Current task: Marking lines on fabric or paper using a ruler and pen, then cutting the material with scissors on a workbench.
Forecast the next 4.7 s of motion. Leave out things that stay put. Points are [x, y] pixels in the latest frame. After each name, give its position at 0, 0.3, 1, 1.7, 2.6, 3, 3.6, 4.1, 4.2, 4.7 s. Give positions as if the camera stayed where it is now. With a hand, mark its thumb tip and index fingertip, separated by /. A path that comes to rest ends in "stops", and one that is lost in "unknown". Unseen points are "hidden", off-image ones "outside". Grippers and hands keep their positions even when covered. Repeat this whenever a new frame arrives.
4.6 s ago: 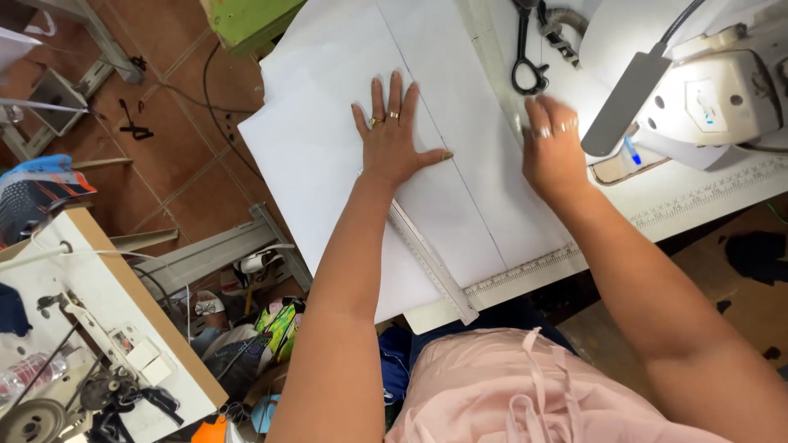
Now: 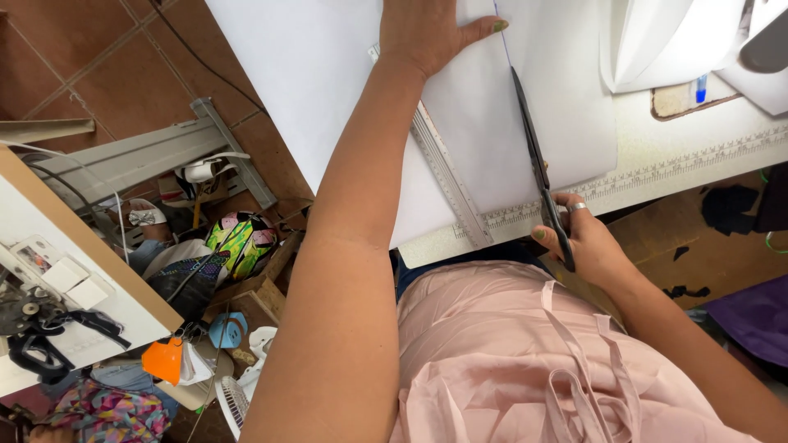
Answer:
black tailor scissors: [540, 175] [535, 158] [523, 113] [512, 83] [493, 10] outside outside outside outside outside
right hand: [535, 226]/[551, 203] [526, 209]/[544, 187] [518, 170]/[534, 152] [505, 139]/[524, 123] [483, 81]/[515, 64] [474, 56]/[513, 44] [457, 13]/[499, 12] outside outside outside

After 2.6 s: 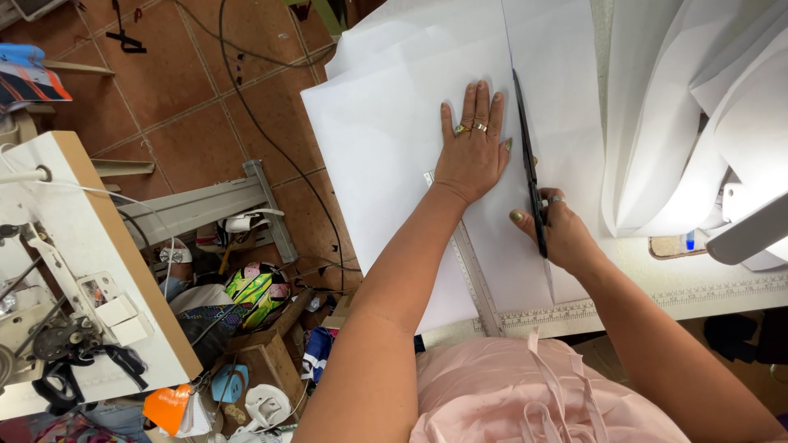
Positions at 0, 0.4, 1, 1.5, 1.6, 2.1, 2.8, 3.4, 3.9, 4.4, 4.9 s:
black tailor scissors: [531, 166] [529, 150] [523, 124] [514, 82] [514, 77] [509, 37] [567, 155] [640, 81] stops
large white sheet: [449, 172] [449, 172] [449, 172] [449, 172] [449, 172] [449, 172] [436, 175] [478, 187] [496, 186] [492, 186] [487, 189]
white sheet strip: [563, 135] [563, 135] [563, 135] [563, 135] [563, 135] [563, 135] [589, 113] [632, 208] stops
left hand: [506, 141]/[500, 96] [505, 140]/[500, 95] [506, 142]/[500, 96] [508, 143]/[501, 96] [508, 143]/[501, 96] [508, 144]/[500, 96] [513, 142]/[499, 97] [564, 137]/[558, 89] [419, 105]/[338, 85] [405, 117]/[357, 98] [405, 118]/[356, 101]
right hand: [517, 210]/[542, 197] [511, 191]/[541, 182] [504, 165]/[534, 163] [496, 119]/[525, 125] [497, 115]/[524, 122] [489, 69]/[518, 81] [558, 204]/[598, 166] [592, 185]/[598, 153] [526, 247]/[550, 197] [540, 244]/[540, 208] [515, 265]/[515, 222]

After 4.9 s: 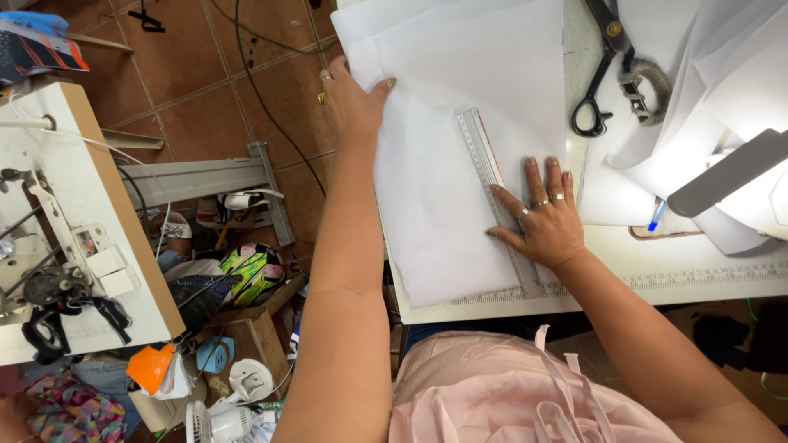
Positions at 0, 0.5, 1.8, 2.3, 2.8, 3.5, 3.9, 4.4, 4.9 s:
large white sheet: [468, 154] [467, 192] [464, 206] [460, 169] [471, 147] [461, 147] stops
left hand: [391, 79]/[344, 60] [453, 337]/[433, 293] [418, 307]/[407, 310] [406, 299]/[398, 288] [373, 111]/[343, 86] [474, 96]/[465, 44] [554, 101]/[547, 14] [527, 39]/outside outside

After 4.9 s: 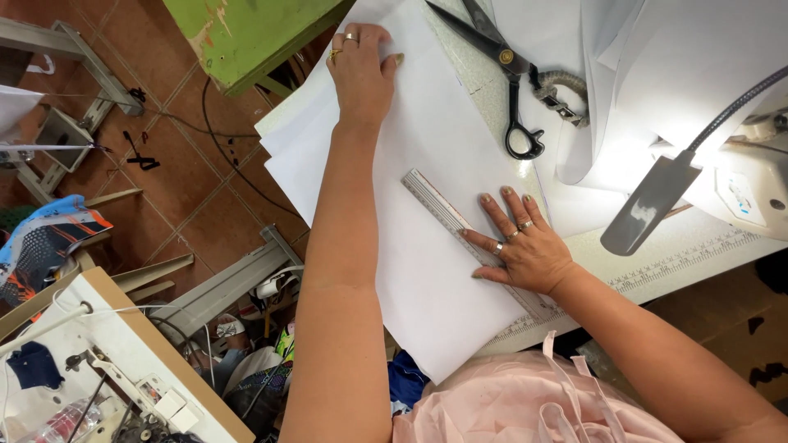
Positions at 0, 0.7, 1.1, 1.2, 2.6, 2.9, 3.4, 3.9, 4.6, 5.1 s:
metal ruler: [478, 244] [478, 244] [478, 244] [478, 244] [478, 244] [478, 244] [475, 216] [522, 88] [434, 82] [497, 75]
large white sheet: [412, 203] [412, 200] [410, 226] stops
left hand: [393, 58]/[385, 44] [401, 49]/[384, 48] [412, 100]/[402, 84] [423, 128]/[412, 104] [429, 185]/[399, 164] [423, 179]/[405, 143] [417, 173]/[400, 136] [415, 171]/[395, 136] [417, 172]/[386, 140] [419, 169]/[398, 133]
right hand: [474, 277]/[462, 232] [474, 276]/[464, 231] [475, 273]/[463, 228] [473, 277]/[462, 232] [473, 302]/[461, 261] [478, 295]/[468, 257] [530, 252]/[524, 222] [517, 92]/[535, 84] [445, 98]/[429, 63] [497, 90]/[486, 63]

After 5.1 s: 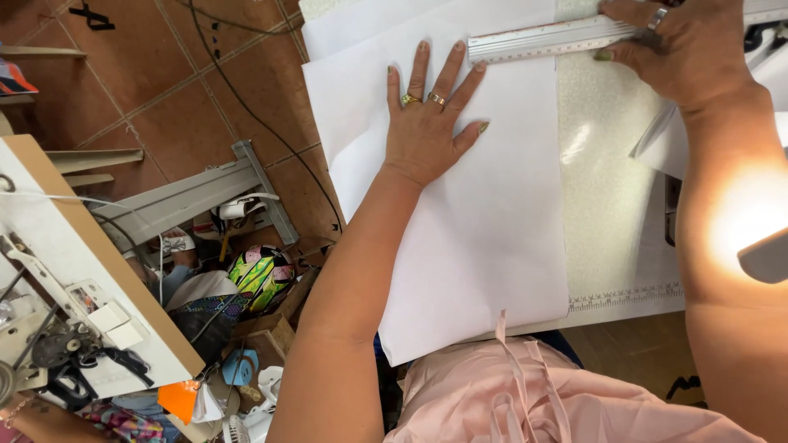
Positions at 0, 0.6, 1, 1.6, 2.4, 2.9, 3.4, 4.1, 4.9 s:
metal ruler: [616, 30] [620, 34] [612, 35] [619, 31] [632, 23] stops
blue ballpoint pen: hidden hidden hidden hidden hidden [588, 229] [598, 58] [610, 151] [579, 83]
right hand: [606, 49]/[606, 11] [603, 44]/[608, 29] [601, 45]/[628, 57] unknown

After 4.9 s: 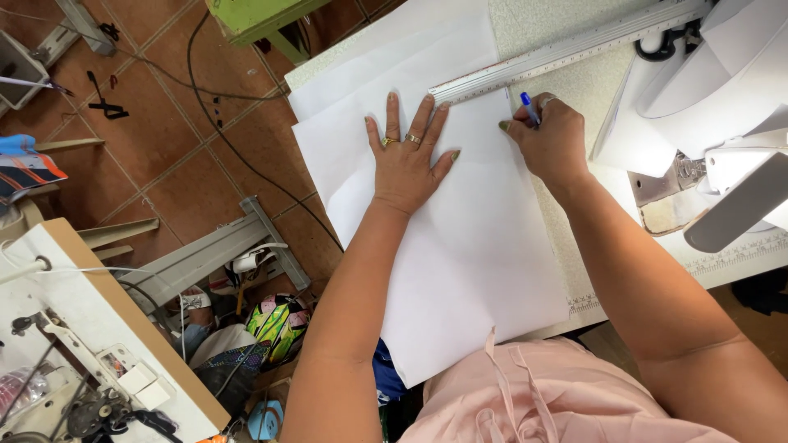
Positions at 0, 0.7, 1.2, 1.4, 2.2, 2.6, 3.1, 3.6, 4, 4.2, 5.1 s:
metal ruler: [566, 50] [566, 50] [566, 50] [566, 50] [568, 48] [562, 52] [552, 48] [552, 48] [549, 55] [567, 48] [623, 242]
blue ballpoint pen: [531, 110] [520, 104] [521, 103] [520, 103] [536, 92] [551, 96] [483, 65] [464, 61] [529, 74] [553, 93] [571, 267]
left hand: [454, 149]/[445, 105] [456, 150]/[447, 104] [459, 150]/[450, 104] [460, 151]/[449, 104] [462, 149]/[449, 105] [462, 149]/[449, 105] [461, 149]/[448, 104] [462, 148]/[448, 104] [463, 149]/[449, 105] [463, 149]/[450, 105] [480, 168]/[442, 110]
right hand: [512, 124]/[520, 121] [516, 120]/[516, 124] [519, 120]/[519, 121] [518, 120]/[523, 113] [546, 100]/[533, 71] [535, 98]/[548, 56] [445, 80]/[445, 74] [447, 86]/[441, 85] [518, 56]/[493, 38] [552, 64]/[532, 46] [589, 252]/[563, 246]

